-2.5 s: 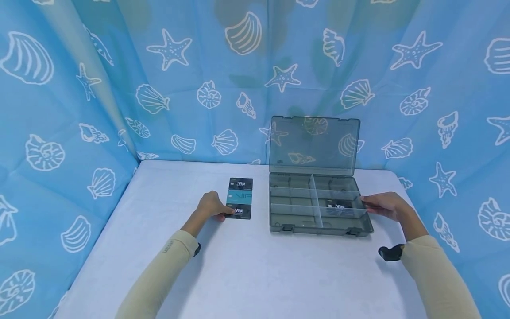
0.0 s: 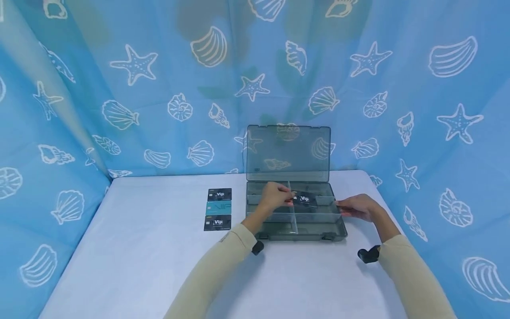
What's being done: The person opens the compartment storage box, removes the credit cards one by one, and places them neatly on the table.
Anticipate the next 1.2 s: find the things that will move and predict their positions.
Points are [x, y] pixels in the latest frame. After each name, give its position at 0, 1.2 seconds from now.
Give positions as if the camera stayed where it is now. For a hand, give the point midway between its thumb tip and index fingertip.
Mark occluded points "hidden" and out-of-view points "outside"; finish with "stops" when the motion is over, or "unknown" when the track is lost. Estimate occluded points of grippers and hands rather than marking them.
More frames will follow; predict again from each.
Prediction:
black VIP card: [304, 199] [214, 242]
left hand: [295, 192] [209, 237]

